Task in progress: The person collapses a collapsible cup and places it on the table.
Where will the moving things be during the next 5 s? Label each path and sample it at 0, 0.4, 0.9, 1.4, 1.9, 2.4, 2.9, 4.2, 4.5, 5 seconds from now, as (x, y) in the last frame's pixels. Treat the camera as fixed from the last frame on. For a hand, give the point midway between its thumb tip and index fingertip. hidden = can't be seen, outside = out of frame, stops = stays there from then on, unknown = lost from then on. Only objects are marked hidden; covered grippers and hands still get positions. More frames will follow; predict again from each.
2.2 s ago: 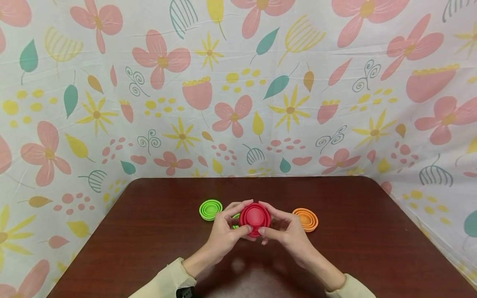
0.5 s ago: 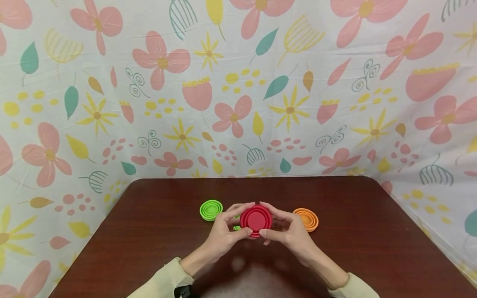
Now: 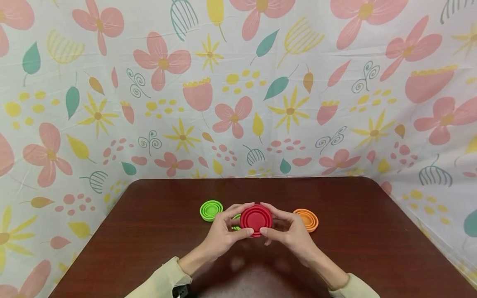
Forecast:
red collapsible cup: (256, 221) (257, 220) (258, 219) (259, 218) (259, 220) (260, 221) (259, 220) (256, 211) (254, 204) (255, 199)
left hand: (262, 218) (261, 214) (262, 216) (263, 215) (263, 215) (265, 219) (263, 218) (261, 209) (259, 204) (253, 200)
right hand: (268, 217) (270, 216) (270, 218) (271, 220) (271, 222) (272, 218) (270, 219) (264, 211) (263, 205) (264, 197)

